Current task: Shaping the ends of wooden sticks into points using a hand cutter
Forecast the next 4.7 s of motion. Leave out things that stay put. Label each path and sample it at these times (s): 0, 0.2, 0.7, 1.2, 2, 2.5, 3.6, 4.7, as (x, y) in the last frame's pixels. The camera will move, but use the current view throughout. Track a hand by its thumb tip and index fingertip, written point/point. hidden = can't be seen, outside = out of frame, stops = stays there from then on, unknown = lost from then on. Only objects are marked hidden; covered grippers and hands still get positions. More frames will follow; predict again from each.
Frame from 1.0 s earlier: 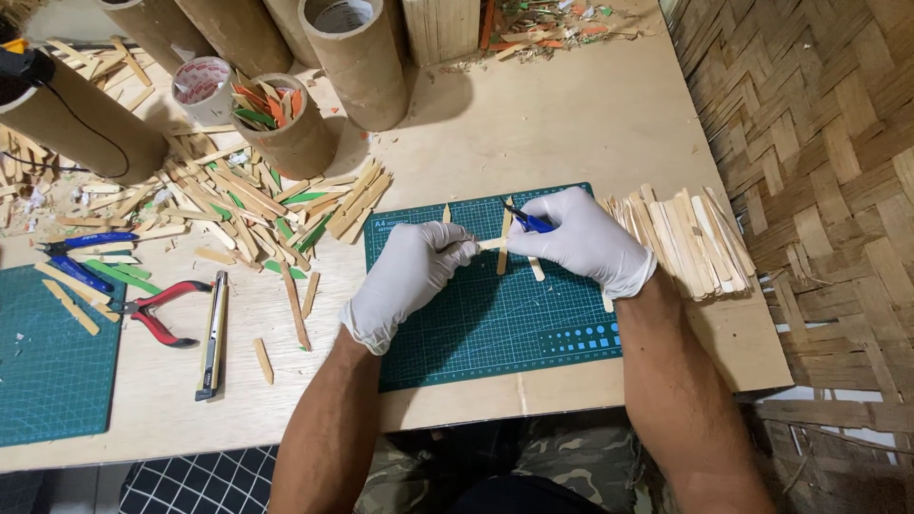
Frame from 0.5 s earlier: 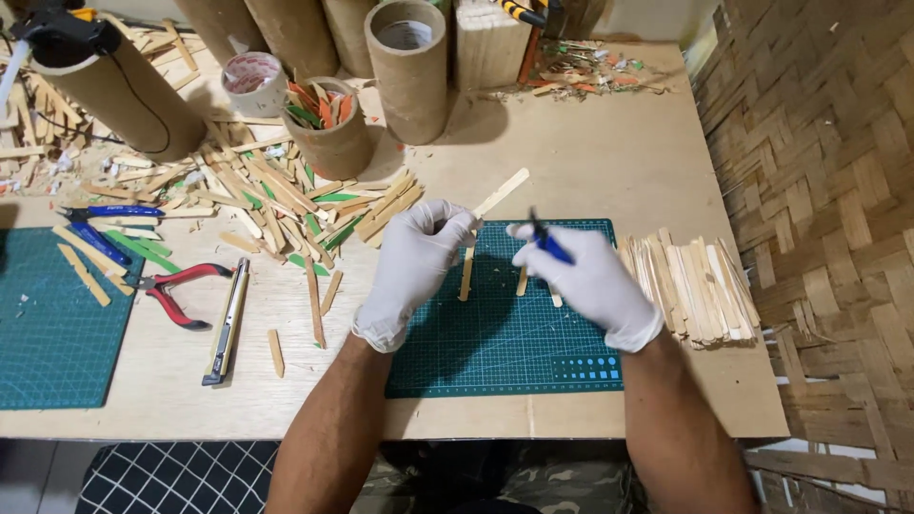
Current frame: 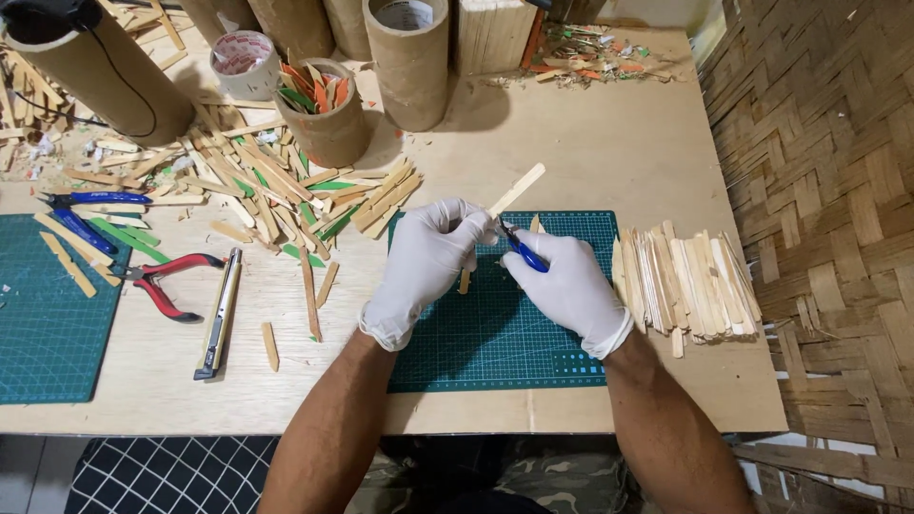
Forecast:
blue-handled hand cutter: (524, 251) (524, 251) (526, 252) (523, 251) (526, 250) (525, 252) (548, 252) (552, 258)
flat notched wooden stick: (511, 194) (515, 194) (518, 198) (515, 196) (519, 196) (517, 200) (521, 212) (528, 231)
left hand: (494, 221)/(498, 232) (499, 220)/(504, 226) (498, 221)/(505, 221) (496, 219)/(503, 220) (495, 225)/(503, 228) (499, 224)/(502, 224) (488, 228)/(503, 229) (496, 239)/(501, 262)
right hand: (512, 253)/(508, 238) (514, 254)/(509, 236) (516, 257)/(505, 247) (512, 254)/(505, 240) (513, 245)/(511, 248) (514, 247)/(520, 277) (530, 264)/(523, 242) (531, 268)/(528, 255)

